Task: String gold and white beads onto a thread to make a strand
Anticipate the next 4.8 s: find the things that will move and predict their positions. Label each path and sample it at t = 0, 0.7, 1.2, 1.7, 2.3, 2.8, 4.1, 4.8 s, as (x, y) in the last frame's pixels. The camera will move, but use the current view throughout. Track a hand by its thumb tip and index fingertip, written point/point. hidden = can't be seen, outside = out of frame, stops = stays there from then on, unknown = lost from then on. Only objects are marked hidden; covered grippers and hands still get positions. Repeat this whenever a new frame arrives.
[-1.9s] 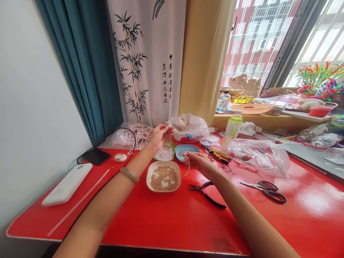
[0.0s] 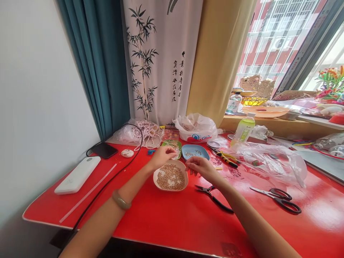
left hand: (178, 155)/(177, 157) (178, 183)/(179, 178) (180, 167)/(180, 169) (179, 161)/(179, 160) (180, 162)/(180, 160) (180, 161)/(178, 157) (158, 156)/(165, 156) (159, 157)/(162, 158)

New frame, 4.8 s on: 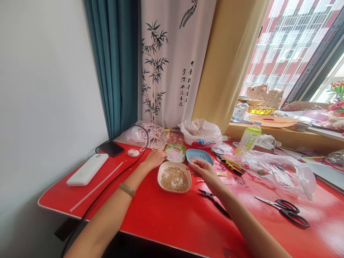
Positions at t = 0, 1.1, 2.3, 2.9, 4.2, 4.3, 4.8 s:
left hand: (164, 158)/(166, 160) (165, 157)/(167, 158) (178, 156)/(178, 153) (183, 160)/(183, 156) (184, 162)/(184, 160) stops

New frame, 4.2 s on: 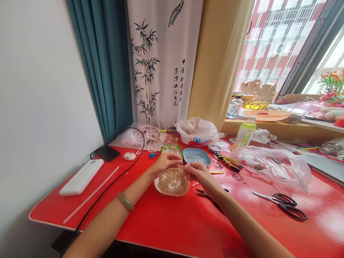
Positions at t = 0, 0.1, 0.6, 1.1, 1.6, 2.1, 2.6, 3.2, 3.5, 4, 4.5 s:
left hand: (181, 163)/(180, 160) (180, 162)/(180, 160) (181, 163)/(180, 160) (182, 165)/(183, 164) (182, 162)/(182, 163) (184, 164)/(184, 166) (182, 181)/(184, 178) (182, 179)/(184, 180) (181, 164)/(181, 161) (181, 165)/(182, 162) (182, 167)/(183, 164)

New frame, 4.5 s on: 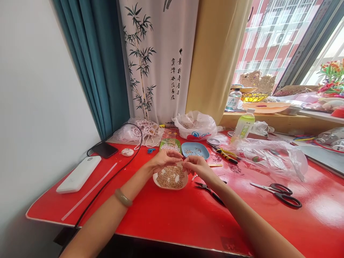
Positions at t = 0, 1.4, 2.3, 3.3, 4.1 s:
left hand: (181, 161)/(182, 158) (176, 174)/(178, 174) (160, 156)/(166, 157) (160, 157)/(163, 157) (178, 155)/(179, 152)
right hand: (183, 164)/(185, 168) (192, 153)/(191, 158) (190, 153)/(191, 157) (189, 154)/(190, 159) (185, 163)/(185, 167)

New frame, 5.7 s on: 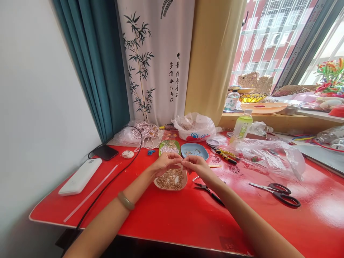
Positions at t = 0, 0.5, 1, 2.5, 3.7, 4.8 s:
left hand: (181, 160)/(181, 160) (181, 159)/(181, 160) (182, 159)/(182, 160) (180, 183)/(182, 181) (180, 160)/(179, 160) (180, 160)/(179, 160)
right hand: (182, 162)/(184, 167) (183, 160)/(182, 166) (184, 162)/(183, 166) (188, 154)/(187, 156) (183, 164)/(183, 169) (181, 164)/(182, 168)

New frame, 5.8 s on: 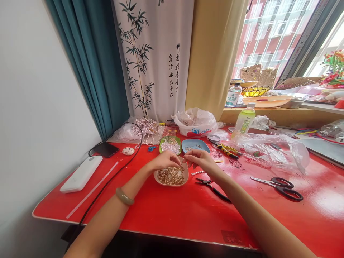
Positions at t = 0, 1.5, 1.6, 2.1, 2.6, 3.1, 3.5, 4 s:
left hand: (179, 167)/(181, 167) (160, 153)/(163, 153) (161, 153)/(163, 153) (176, 150)/(176, 149) (179, 152)/(179, 150) (180, 154)/(180, 152) stops

